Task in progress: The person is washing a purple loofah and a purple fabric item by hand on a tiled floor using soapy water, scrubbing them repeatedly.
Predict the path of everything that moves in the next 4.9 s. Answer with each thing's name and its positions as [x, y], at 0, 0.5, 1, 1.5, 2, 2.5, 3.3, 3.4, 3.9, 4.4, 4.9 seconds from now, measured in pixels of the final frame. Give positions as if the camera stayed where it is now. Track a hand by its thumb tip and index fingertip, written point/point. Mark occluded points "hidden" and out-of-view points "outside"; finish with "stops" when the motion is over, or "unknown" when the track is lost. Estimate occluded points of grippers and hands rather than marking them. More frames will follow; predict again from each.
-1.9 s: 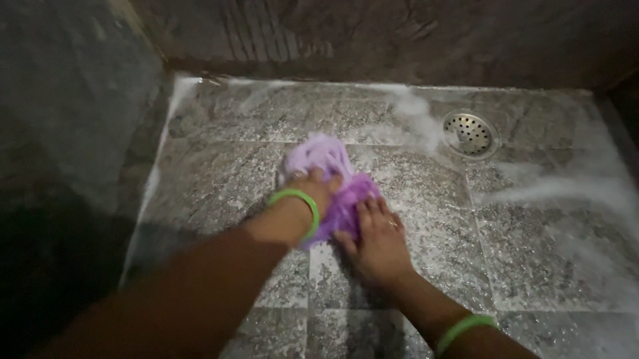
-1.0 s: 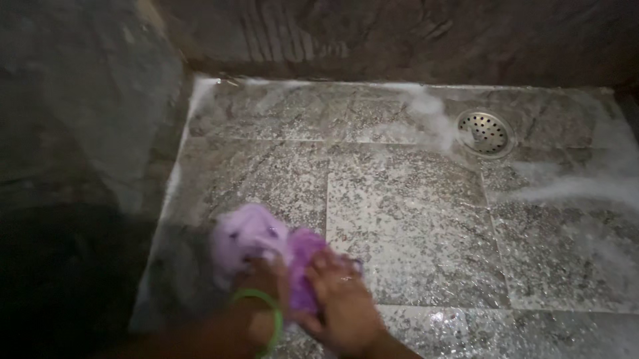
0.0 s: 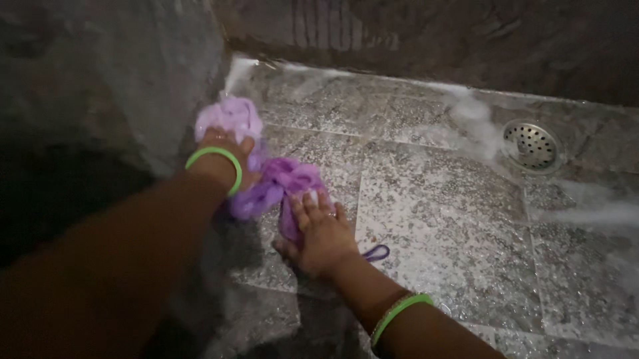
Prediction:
purple and lilac mesh loofah with cord loops: [260, 177] [250, 258] [401, 306] [376, 282] [353, 269] [452, 308] [511, 342] [514, 344] [320, 267] [448, 278] [339, 292]
left hand: [260, 175]/[248, 141] [261, 265]/[219, 236] [412, 338]/[394, 292] [366, 310]/[368, 259] [341, 271]/[303, 237] [412, 352]/[425, 287] outside/[494, 343] outside/[494, 344] [309, 243]/[288, 211] [440, 325]/[427, 271] [324, 271]/[307, 244]
right hand: [275, 242]/[297, 193] [312, 300]/[307, 248] [445, 325]/[458, 299] [381, 273]/[422, 247] [380, 289]/[396, 253] [475, 336]/[487, 305] [535, 352]/[545, 332] [557, 343]/[580, 328] [335, 316]/[357, 271] [463, 303]/[482, 264] [360, 333]/[382, 292]

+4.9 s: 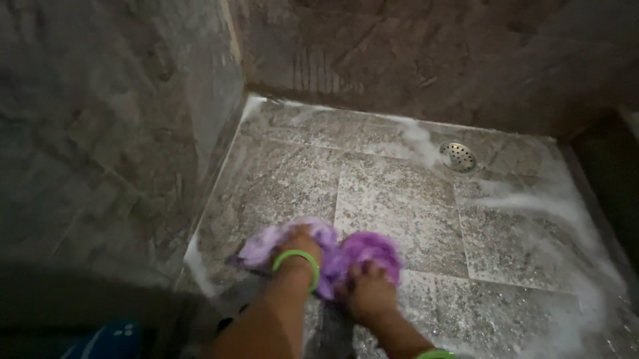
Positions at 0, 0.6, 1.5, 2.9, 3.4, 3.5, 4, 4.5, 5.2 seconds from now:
purple and lilac mesh loofah with cord loops: [324, 259] [437, 283] [328, 251] [433, 285] [352, 219] [311, 211] [389, 234] [355, 224] [352, 228]
left hand: [314, 243]/[301, 226] [422, 312]/[415, 269] [317, 255]/[306, 222] [407, 301]/[416, 267] [341, 204]/[340, 187] [310, 192]/[305, 175] [370, 237]/[363, 210] [329, 215]/[340, 210] [390, 255]/[390, 226]
right hand: [340, 286]/[357, 259] [462, 284]/[486, 273] [352, 281]/[362, 256] [428, 281]/[446, 264] [360, 242]/[384, 219] [318, 246]/[338, 209] [420, 249]/[423, 236] [367, 238]/[390, 217] [384, 254]/[411, 217]

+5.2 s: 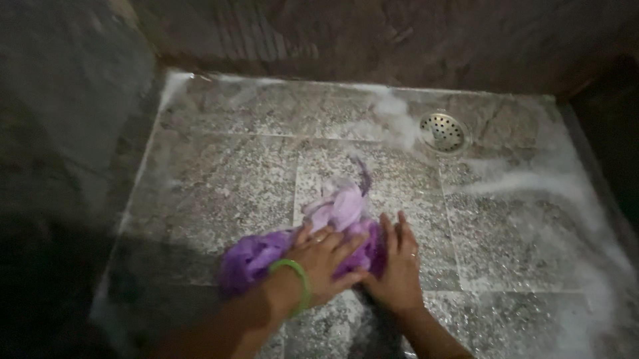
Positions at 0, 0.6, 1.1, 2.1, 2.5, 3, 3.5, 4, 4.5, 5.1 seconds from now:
purple and lilac mesh loofah with cord loops: [310, 239] [303, 254] [305, 242] [306, 254] [293, 265] [306, 267] [303, 264] [298, 273] [270, 229] [275, 230]
left hand: [358, 276]/[358, 234] [349, 305]/[355, 280] [285, 284]/[307, 232] [321, 267]/[297, 220] [333, 264]/[310, 211] [339, 304]/[341, 250] [336, 300]/[342, 242] [331, 289]/[341, 250] [310, 249]/[314, 217] [312, 260]/[297, 216]
right hand: [353, 265]/[383, 215] [355, 239]/[371, 209] [327, 275]/[316, 199] [322, 257]/[337, 216] [333, 242]/[327, 251] [340, 289]/[352, 215] [344, 297]/[362, 225] [345, 304]/[355, 221] [347, 305]/[355, 219] [351, 301]/[352, 216]

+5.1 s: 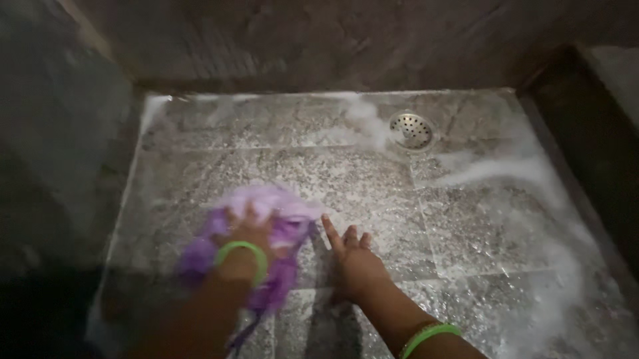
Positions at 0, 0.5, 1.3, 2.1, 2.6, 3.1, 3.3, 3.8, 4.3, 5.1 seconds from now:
purple and lilac mesh loofah with cord loops: [255, 239] [270, 241] [271, 272] [238, 243] [237, 233] [346, 283] [336, 246] [232, 280] [330, 272] [383, 201]
left hand: [291, 264]/[276, 224] [307, 259]/[295, 217] [299, 302]/[307, 255] [284, 259]/[268, 211] [275, 251]/[264, 206] [354, 318]/[361, 295] [349, 272]/[362, 238] [245, 289]/[249, 247] [364, 306]/[361, 258] [341, 232]/[322, 198]
right hand: [334, 300]/[328, 219] [334, 307]/[327, 219] [336, 290]/[327, 218] [333, 296]/[321, 219] [331, 298]/[324, 219] [376, 211]/[392, 210] [368, 211]/[386, 202] [228, 333]/[261, 249] [363, 309]/[385, 244] [338, 247]/[370, 227]

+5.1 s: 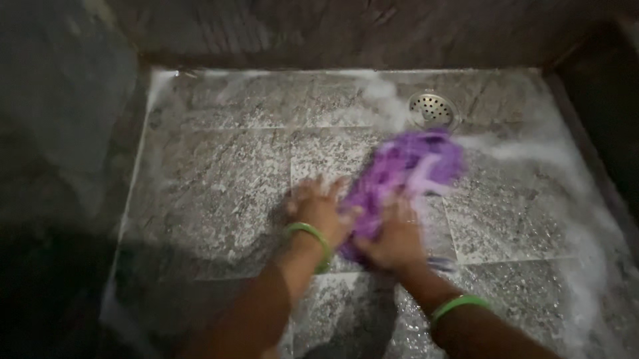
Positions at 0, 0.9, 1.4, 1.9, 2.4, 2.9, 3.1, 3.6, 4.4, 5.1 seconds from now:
purple and lilac mesh loofah with cord loops: [399, 184] [431, 257] [269, 236] [277, 236] [431, 255] [257, 258] [261, 284] [324, 299] [294, 199] [345, 228]
left hand: [358, 214]/[339, 179] [422, 313]/[420, 263] [259, 232]/[227, 202] [316, 222]/[290, 190] [418, 291]/[418, 255] [258, 241]/[244, 223] [274, 297]/[265, 261] [330, 293]/[319, 264] [293, 209]/[299, 171] [355, 274]/[354, 225]
right hand: [352, 230]/[384, 211] [470, 310]/[491, 266] [306, 293]/[313, 243] [309, 280]/[322, 231] [463, 268]/[480, 237] [298, 304]/[310, 253] [310, 319]/[316, 266] [360, 325]/[367, 277] [353, 249]/[356, 200] [378, 265]/[391, 232]

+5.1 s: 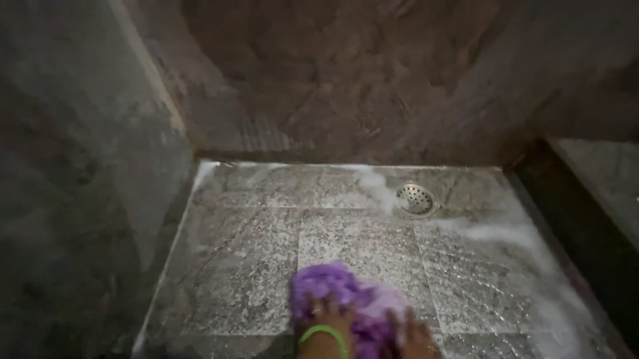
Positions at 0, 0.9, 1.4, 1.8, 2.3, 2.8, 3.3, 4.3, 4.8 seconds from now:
purple and lilac mesh loofah with cord loops: [347, 304] [260, 289] [392, 305] [348, 289] [369, 329] [288, 311] [370, 309] [354, 314] [319, 304]
left hand: [356, 347]/[355, 301] [265, 297]/[248, 282] [383, 354]/[398, 314] [348, 296]/[328, 275] outside/[385, 336] [292, 337]/[294, 295] [370, 347]/[377, 298] [361, 355]/[357, 304] [322, 345]/[329, 299]
right hand: [380, 343]/[390, 309] [287, 340]/[282, 320] [408, 346]/[436, 316] [330, 355]/[347, 318] [398, 300]/[417, 278] [316, 340]/[335, 301] [415, 330]/[424, 311] [403, 329]/[402, 314] [360, 330]/[365, 326]

